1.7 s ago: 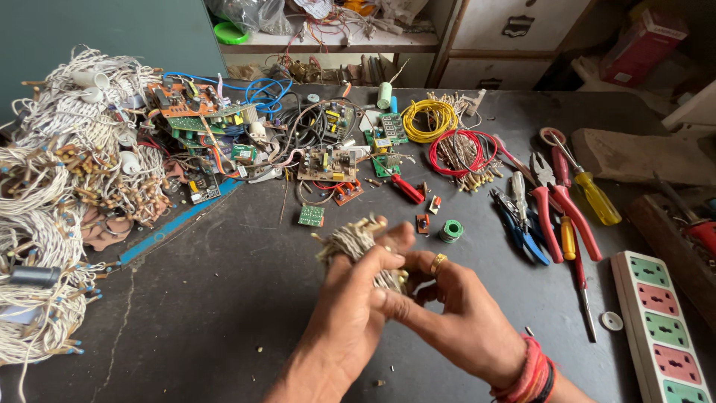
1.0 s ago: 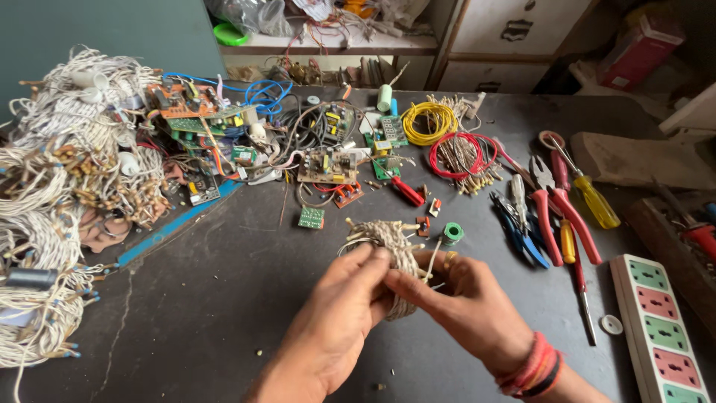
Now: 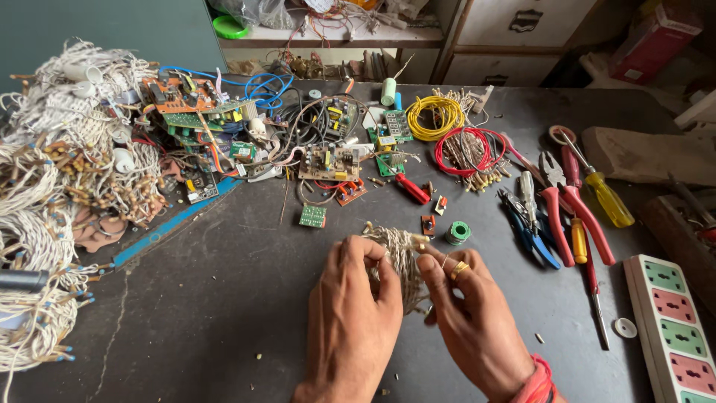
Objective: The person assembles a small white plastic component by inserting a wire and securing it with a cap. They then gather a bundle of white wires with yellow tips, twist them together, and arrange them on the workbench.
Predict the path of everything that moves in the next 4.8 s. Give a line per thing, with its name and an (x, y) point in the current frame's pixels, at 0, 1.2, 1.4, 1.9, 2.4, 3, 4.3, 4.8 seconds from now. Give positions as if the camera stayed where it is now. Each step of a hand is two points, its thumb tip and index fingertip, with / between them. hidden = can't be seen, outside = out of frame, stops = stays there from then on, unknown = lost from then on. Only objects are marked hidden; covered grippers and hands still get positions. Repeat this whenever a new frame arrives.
left hand: (385, 265)/(372, 261) (427, 284)/(431, 256) (415, 271)/(418, 252) (393, 254)/(393, 256) (399, 260)/(400, 248) (397, 262)/(388, 256) (410, 269)/(404, 266) (409, 267)/(401, 260)
right hand: (424, 266)/(416, 260) (429, 262)/(420, 249) (433, 257)/(421, 250) (434, 258)/(420, 256) (441, 250)/(426, 248) (431, 272)/(424, 247) (424, 284)/(425, 270) (430, 277)/(420, 266)

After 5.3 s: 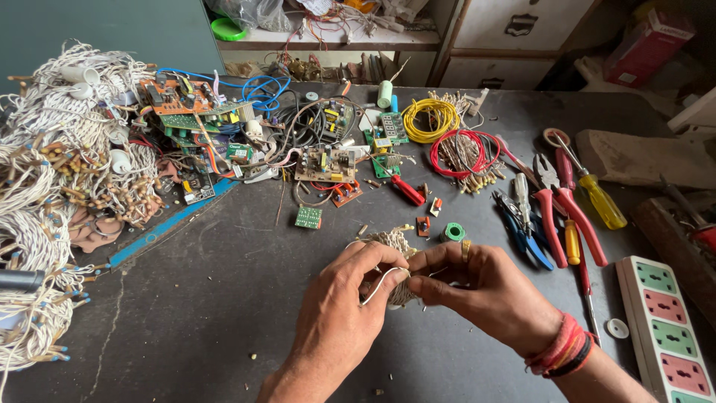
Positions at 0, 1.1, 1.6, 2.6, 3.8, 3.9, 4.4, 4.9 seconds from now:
bundle of white wires with yellow tips: (393, 263) (397, 259) (404, 256) (414, 277) (406, 291) (406, 292) (402, 272) (392, 259)
left hand: (405, 273)/(399, 267) (396, 267)/(399, 251) (384, 256)/(385, 247) (409, 266)/(412, 256) (403, 291)/(414, 268) (399, 291)/(411, 271) (389, 263)/(379, 260) (394, 268)/(404, 283)
right hand: (417, 287)/(405, 272) (429, 265)/(424, 265) (451, 256)/(444, 241) (433, 246)/(421, 247) (420, 264)/(414, 270) (420, 264)/(413, 262) (415, 287)/(420, 268) (408, 297)/(406, 277)

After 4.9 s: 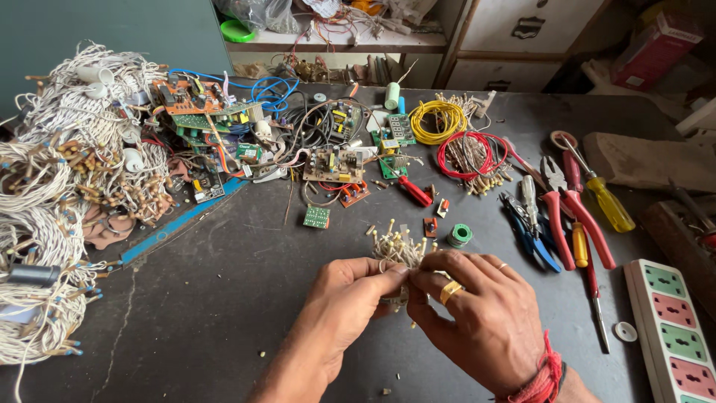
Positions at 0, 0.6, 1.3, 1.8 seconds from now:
bundle of white wires with yellow tips: (399, 260) (409, 266) (227, 184) (214, 193)
left hand: (401, 269)/(411, 284) (392, 254)/(395, 268) (208, 174)/(196, 165) (185, 175)/(189, 170)
right hand: (416, 297)/(414, 278) (421, 306)/(439, 285) (338, 376)/(307, 356) (338, 282)/(323, 241)

